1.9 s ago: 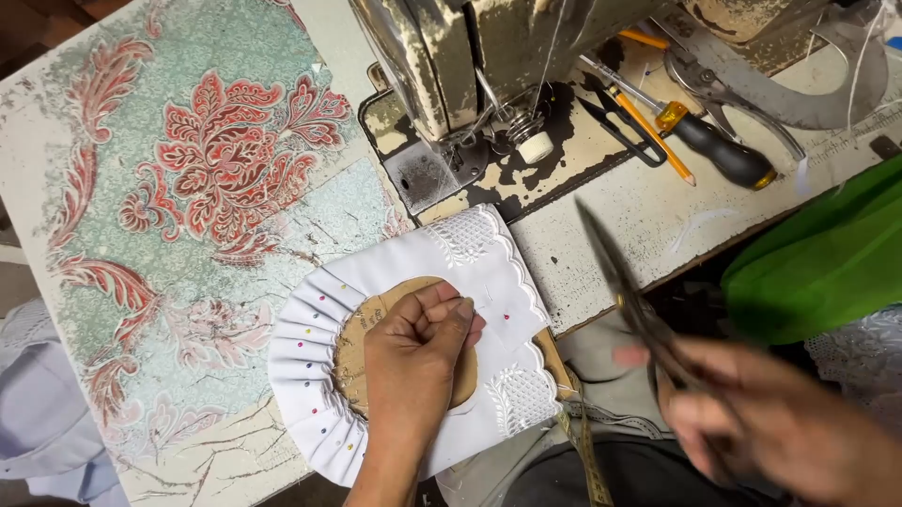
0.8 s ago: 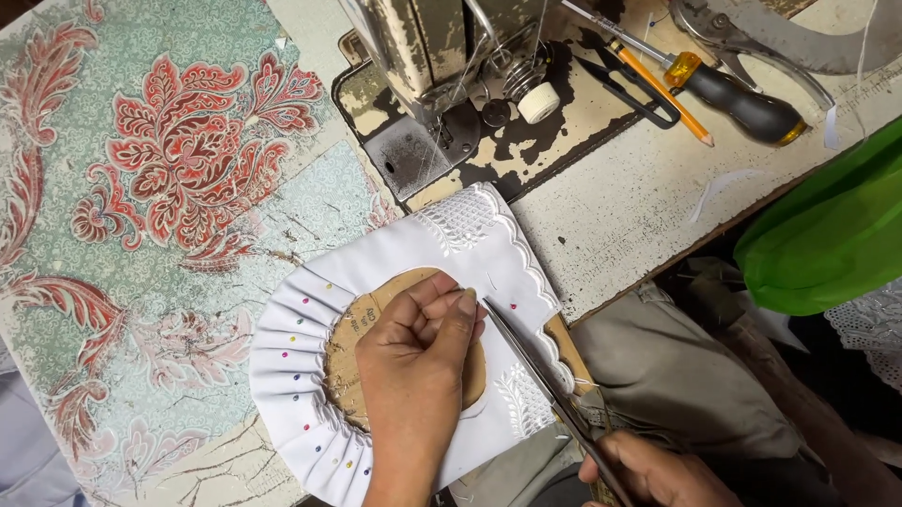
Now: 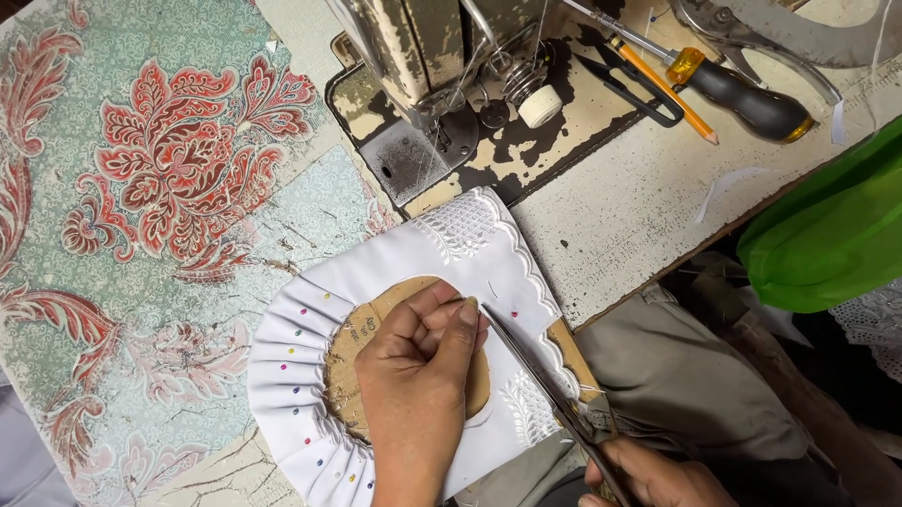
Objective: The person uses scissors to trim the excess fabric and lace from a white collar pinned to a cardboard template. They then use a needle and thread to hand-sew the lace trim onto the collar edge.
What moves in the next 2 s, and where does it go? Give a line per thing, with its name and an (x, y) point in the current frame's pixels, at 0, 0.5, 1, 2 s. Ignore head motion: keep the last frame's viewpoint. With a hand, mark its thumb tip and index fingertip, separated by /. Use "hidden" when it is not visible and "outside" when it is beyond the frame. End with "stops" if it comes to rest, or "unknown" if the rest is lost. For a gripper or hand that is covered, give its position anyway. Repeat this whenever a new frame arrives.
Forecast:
large dark tailor's scissors: (567, 413) (564, 407) (570, 406) (580, 398)
left hand: (469, 310)/(460, 291) (470, 310)/(460, 289) (479, 316)/(472, 301) (487, 318)/(495, 324)
right hand: (581, 506)/(596, 486) (591, 499)/(585, 476) (596, 494)/(595, 475) (618, 471)/(618, 478)

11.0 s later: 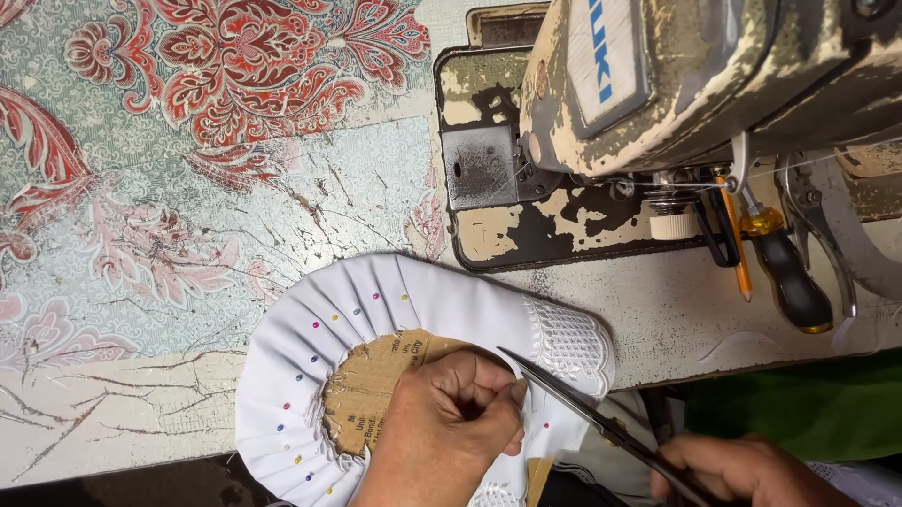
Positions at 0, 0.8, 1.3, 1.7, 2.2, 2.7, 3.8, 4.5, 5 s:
large dark tailor's scissors: (609, 427) (612, 406) (608, 391) (603, 384) (656, 426) (605, 384) (513, 455) (549, 460) (537, 392)
white pleated collar pinned to cardboard template: (409, 383) (410, 386) (410, 386) (411, 386) (416, 390) (385, 384) (353, 400) (348, 404) (358, 378)
left hand: (518, 400)/(524, 410) (524, 394)/(516, 414) (520, 404)/(518, 413) (516, 404)/(515, 414) (514, 450)/(526, 465) (293, 495)/outside (406, 332)/(404, 369) (340, 372)/(352, 380) (320, 502)/(325, 488)
right hand: outside/(654, 506) (658, 484)/(676, 487) (662, 457)/(672, 459) (658, 451)/(671, 446) (720, 498)/(717, 475) (637, 466)/(641, 447) outside outside (574, 481)/(587, 412)

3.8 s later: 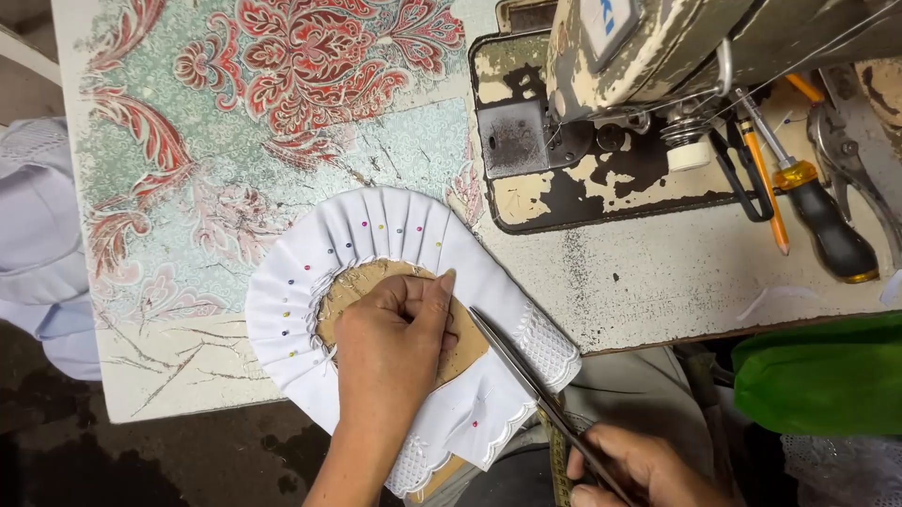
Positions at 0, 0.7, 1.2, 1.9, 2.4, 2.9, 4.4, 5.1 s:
large dark tailor's scissors: (552, 411) (589, 419) (573, 346) (377, 323) (335, 349) (337, 333) (496, 402) (506, 415)
white pleated collar pinned to cardboard template: (406, 338) (403, 336) (408, 331) (342, 340) (332, 354) (357, 337) (381, 332) (387, 339)
left hand: (450, 280)/(449, 313) (396, 306)/(405, 318) (378, 438)/(382, 430) (286, 417)/(276, 395) (272, 495)/(258, 482) (367, 484)/(360, 441) (380, 437)/(386, 420) (384, 440)/(390, 419)
right hand: (571, 489)/(581, 486) (620, 502)/(616, 473) (613, 427)/(622, 361) (419, 413)/(404, 336) (387, 413)/(362, 363) (396, 423)/(374, 383) (547, 454)/(553, 432) (555, 481)/(567, 454)

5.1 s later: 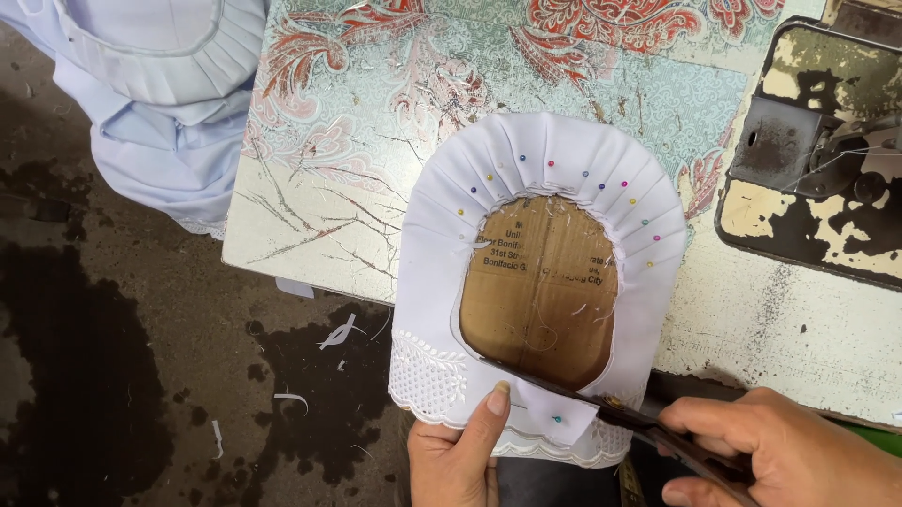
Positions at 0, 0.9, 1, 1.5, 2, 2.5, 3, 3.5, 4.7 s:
large dark tailor's scissors: (615, 411) (603, 427) (613, 423) (670, 335) (747, 343) (659, 323) (656, 319) (678, 304) (679, 307)
white pleated collar pinned to cardboard template: (536, 292) (537, 299) (539, 306) (547, 298) (612, 316) (611, 316) (604, 310) (633, 299) (638, 298)
left hand: (507, 391)/(507, 371) (491, 411)/(480, 435) (446, 409)/(433, 442) (451, 348)/(437, 340) (537, 394)/(525, 360) (521, 364)/(532, 340) (536, 353)/(533, 335) (555, 338)/(502, 382) (612, 380)/(602, 361)
right hand: (664, 495)/(678, 473) outside/(646, 496) outside/(654, 484) (642, 432)/(660, 387) (712, 423)/(771, 371) (674, 410)/(673, 347) (676, 400)/(676, 354) (703, 383)/(707, 341) (701, 387)/(705, 336)

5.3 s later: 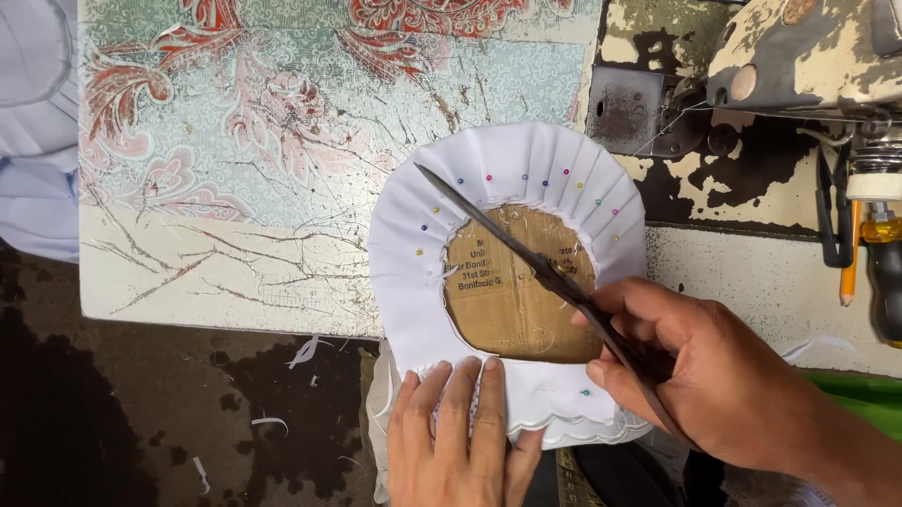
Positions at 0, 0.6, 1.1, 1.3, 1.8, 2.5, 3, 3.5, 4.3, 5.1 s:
large dark tailor's scissors: (552, 275) (551, 273) (559, 284) (549, 299) (528, 343) (617, 411) (624, 408) (625, 409) (627, 414) (618, 427)
white pleated collar pinned to cardboard template: (510, 286) (515, 288) (516, 291) (518, 291) (514, 304) (520, 304) (524, 304) (524, 303) (527, 305) (533, 305)
left hand: (545, 420)/(493, 365) (538, 430)/(524, 381) (506, 460)/(513, 423) (479, 420)/(483, 378) (460, 404)/(463, 383) (467, 403)/(473, 405) (468, 404)/(470, 390) (467, 406)/(467, 385) (471, 405)/(473, 395) (476, 406)/(478, 397)
right hand: (591, 375)/(577, 333) (592, 372)/(570, 330) (598, 386)/(579, 342) (593, 398)/(572, 351) (568, 446)/(549, 399) (675, 503)/(656, 450) (686, 482)/(672, 439) (688, 483)/(665, 438) (680, 485)/(664, 448) outside/(645, 461)

